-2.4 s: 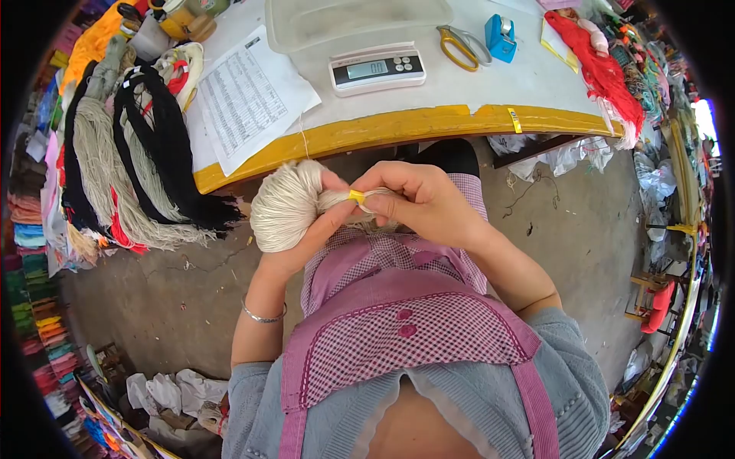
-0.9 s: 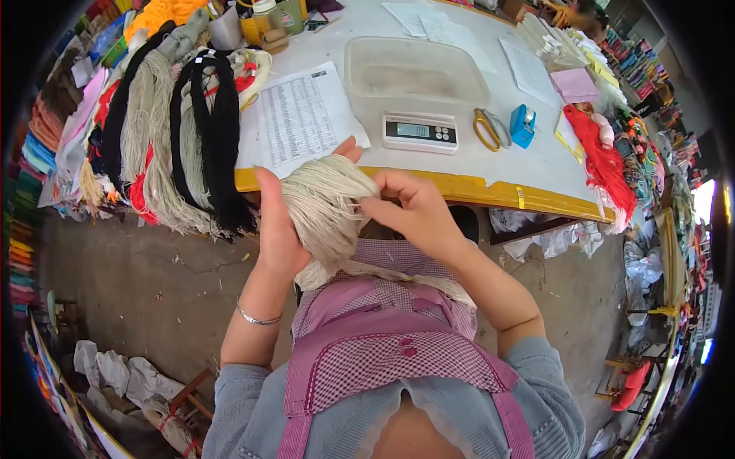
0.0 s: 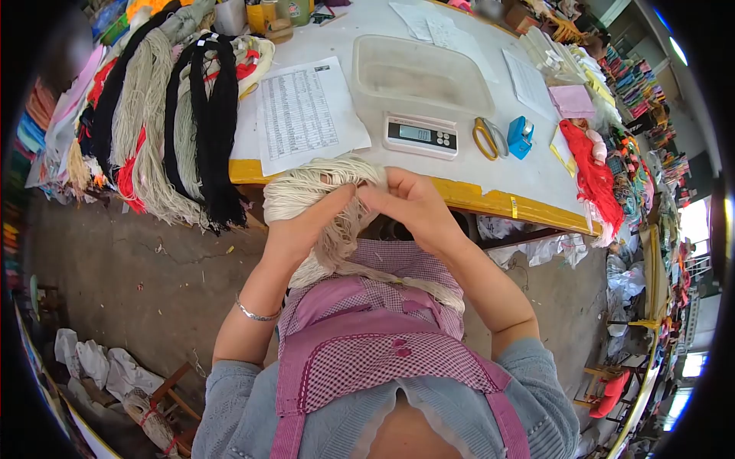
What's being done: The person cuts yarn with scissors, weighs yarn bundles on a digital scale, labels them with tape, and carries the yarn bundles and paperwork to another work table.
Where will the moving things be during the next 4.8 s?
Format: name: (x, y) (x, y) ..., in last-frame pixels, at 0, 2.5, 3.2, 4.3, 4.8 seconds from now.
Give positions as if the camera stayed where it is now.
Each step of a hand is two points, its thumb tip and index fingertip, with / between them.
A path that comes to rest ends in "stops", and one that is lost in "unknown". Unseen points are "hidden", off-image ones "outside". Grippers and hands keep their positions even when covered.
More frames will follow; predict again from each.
large cream yarn hank: (319, 197) (220, 292) (327, 216) (331, 202) (319, 203)
small cream yarn bundle: hidden (426, 35) (423, 89) stops
left hand: (344, 191)/(342, 172) (153, 289)/(156, 280) (364, 235)/(369, 179) (367, 197)/(375, 184) (362, 201)/(367, 186)
right hand: (368, 192)/(356, 179) outside (392, 207)/(376, 208) (393, 202)/(387, 205) (379, 206)/(376, 204)

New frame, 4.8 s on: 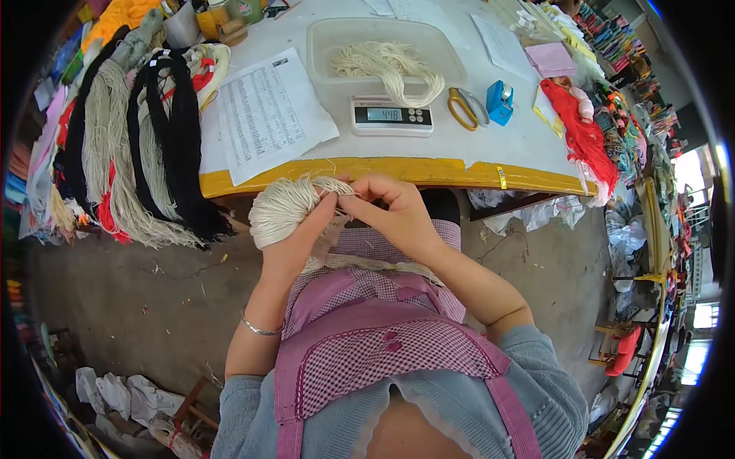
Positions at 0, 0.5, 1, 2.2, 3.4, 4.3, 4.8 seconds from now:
large cream yarn hank: (287, 209) (285, 217) (267, 221) (208, 250) (233, 327) (241, 254) (275, 208)
left hand: (331, 200)/(335, 182) (276, 194)/(305, 182) (265, 200)/(290, 191) (222, 224)/(243, 191) (183, 295)/(189, 299) (203, 214)/(214, 229) (273, 138)/(268, 137)
right hand: (350, 201)/(347, 199) (332, 190)/(326, 194) (316, 213)/(313, 205) (246, 218)/(243, 222) outside (348, 224)/(354, 219) (352, 223)/(355, 219)

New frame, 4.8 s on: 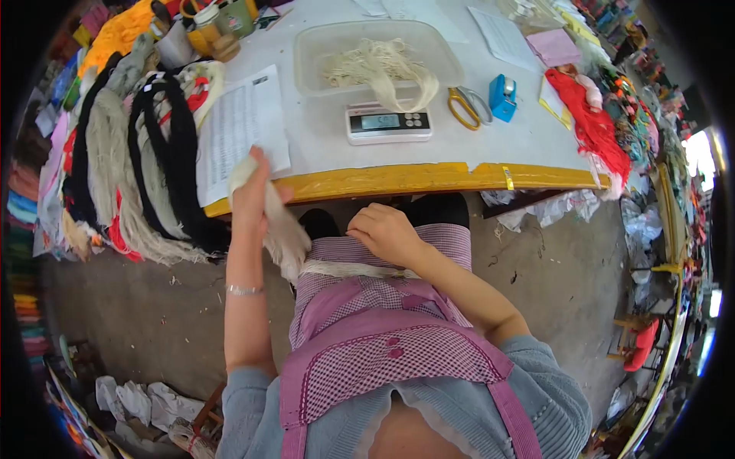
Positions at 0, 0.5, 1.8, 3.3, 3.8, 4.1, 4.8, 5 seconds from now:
large cream yarn hank: (276, 224) (286, 206) (250, 212) (249, 346) (231, 271) (237, 272) (276, 188) (313, 153)
left hand: (267, 157)/(265, 154) (303, 190)/(324, 176) (282, 203)/(280, 189) (184, 301)/(191, 300) (181, 270)/(189, 272) (191, 257)/(201, 261) (312, 157)/(327, 156) (360, 124)/(370, 126)
right hand: (353, 235)/(356, 231) (339, 206)/(335, 203) (304, 200)/(300, 197) outside (427, 137)/(433, 105) (407, 134)/(418, 97) (376, 118)/(375, 124) (383, 126)/(374, 140)

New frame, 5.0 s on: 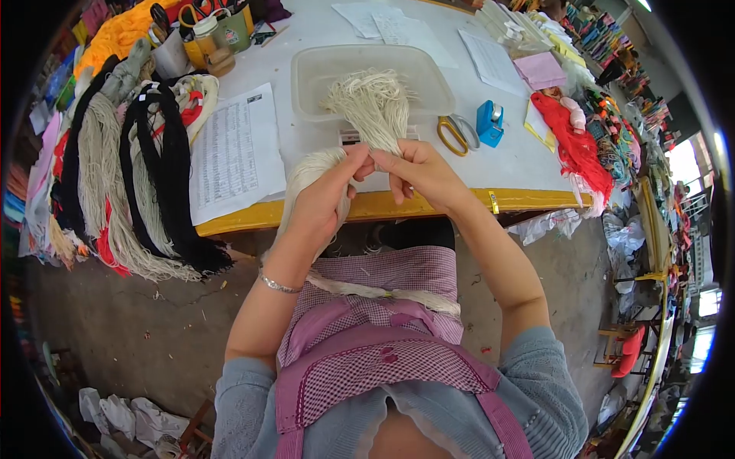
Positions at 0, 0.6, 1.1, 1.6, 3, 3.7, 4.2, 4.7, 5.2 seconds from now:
large cream yarn hank: (310, 178) (307, 179) (303, 182) (202, 293) (360, 244) (318, 255) (295, 247) (297, 263) (301, 264)
small cream yarn bundle: (371, 106) (373, 108) (373, 107) (385, 82) (400, 268) (372, 280) (347, 262) (350, 275) (354, 264)
yellow label tape: (494, 202) (494, 202) (494, 202) (494, 202) (490, 201) (371, 240) (367, 250) (368, 276) (367, 257)
left hand: (357, 152)/(366, 153) (362, 154)/(368, 152) (353, 154)/(359, 151) (116, 326)/(109, 316) (397, 252)/(386, 190) (373, 262)/(366, 189) (349, 269)/(351, 195) (355, 282)/(362, 271) (360, 264)/(356, 217)
right hand: (380, 155)/(371, 167) (381, 159)/(375, 165) (383, 153)/(375, 157) (439, 46)/(445, 57) (496, 203)/(503, 206) (396, 252)/(396, 246) (376, 262)/(378, 246) (376, 272)/(370, 275) (378, 260)/(370, 252)

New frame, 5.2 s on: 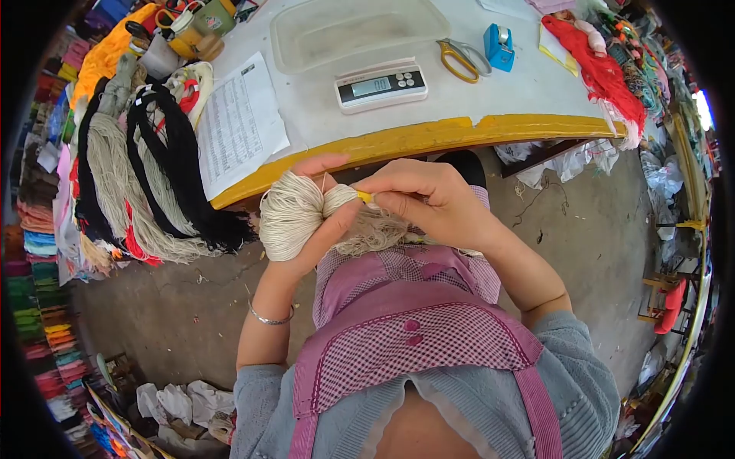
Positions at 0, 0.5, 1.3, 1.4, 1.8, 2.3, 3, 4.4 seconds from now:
large cream yarn hank: (293, 215) (283, 243) (207, 285) (200, 271) (357, 223) (322, 179) (328, 187) (119, 167)
small cream yarn bundle: (350, 207) (464, 237) (413, 236) (382, 246) (370, 233) stops
yellow label tape: (365, 197) (518, 231) hidden hidden hidden hidden hidden hidden
left hand: (359, 206)/(345, 155) (213, 260)/(188, 193) (158, 276)/(151, 248) (150, 275)/(174, 232) (251, 266)/(329, 257) (277, 193)/(353, 117) (276, 199)/(277, 188) (322, 129)/(321, 114)
right hand: (377, 199)/(369, 191) (548, 257)/(539, 228) (522, 262)/(509, 225) (478, 253)/(460, 203) (380, 274)/(344, 258) (363, 288)/(321, 289) (304, 178)/(301, 189) (405, 105)/(405, 79)

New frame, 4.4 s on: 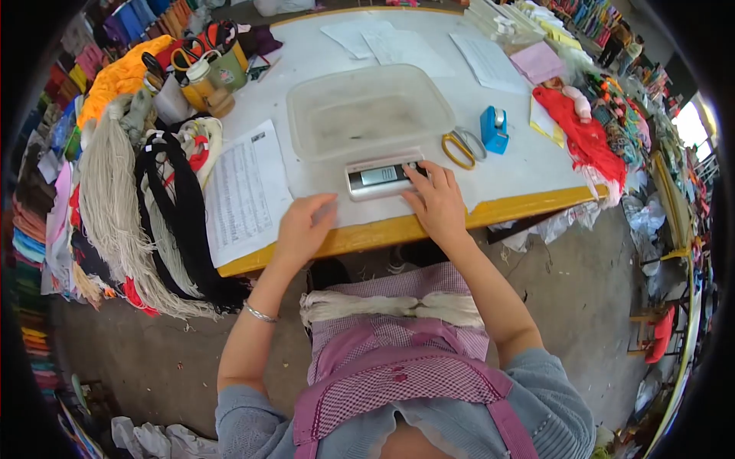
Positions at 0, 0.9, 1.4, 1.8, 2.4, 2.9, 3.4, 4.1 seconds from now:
small cream yarn bundle: (393, 305) (393, 305) (378, 306) (375, 308) (275, 288) (92, 157) (180, 189) (160, 162)
printed paper sheets: (248, 193) (280, 192) (290, 195) (292, 194) (252, 188) (79, 312) (134, 275) (153, 258)
white digital scale: (386, 174) (336, 120) stops
clear plastic tray: (370, 109) (322, 70) stops
left hand: (332, 214)/(331, 198) (284, 234)/(269, 216) (257, 220)/(233, 211) (257, 220)/(236, 215) (225, 216)/(217, 218) (73, 337)/(79, 323) (130, 276)/(135, 279) (139, 285)/(149, 270)
right hand: (409, 194)/(411, 170) (366, 164)/(364, 142) (395, 323)/(396, 297) (413, 309)/(422, 299) (321, 325)/(309, 312) (121, 153)/(123, 145) (197, 150)/(209, 118) (174, 160)/(170, 145)

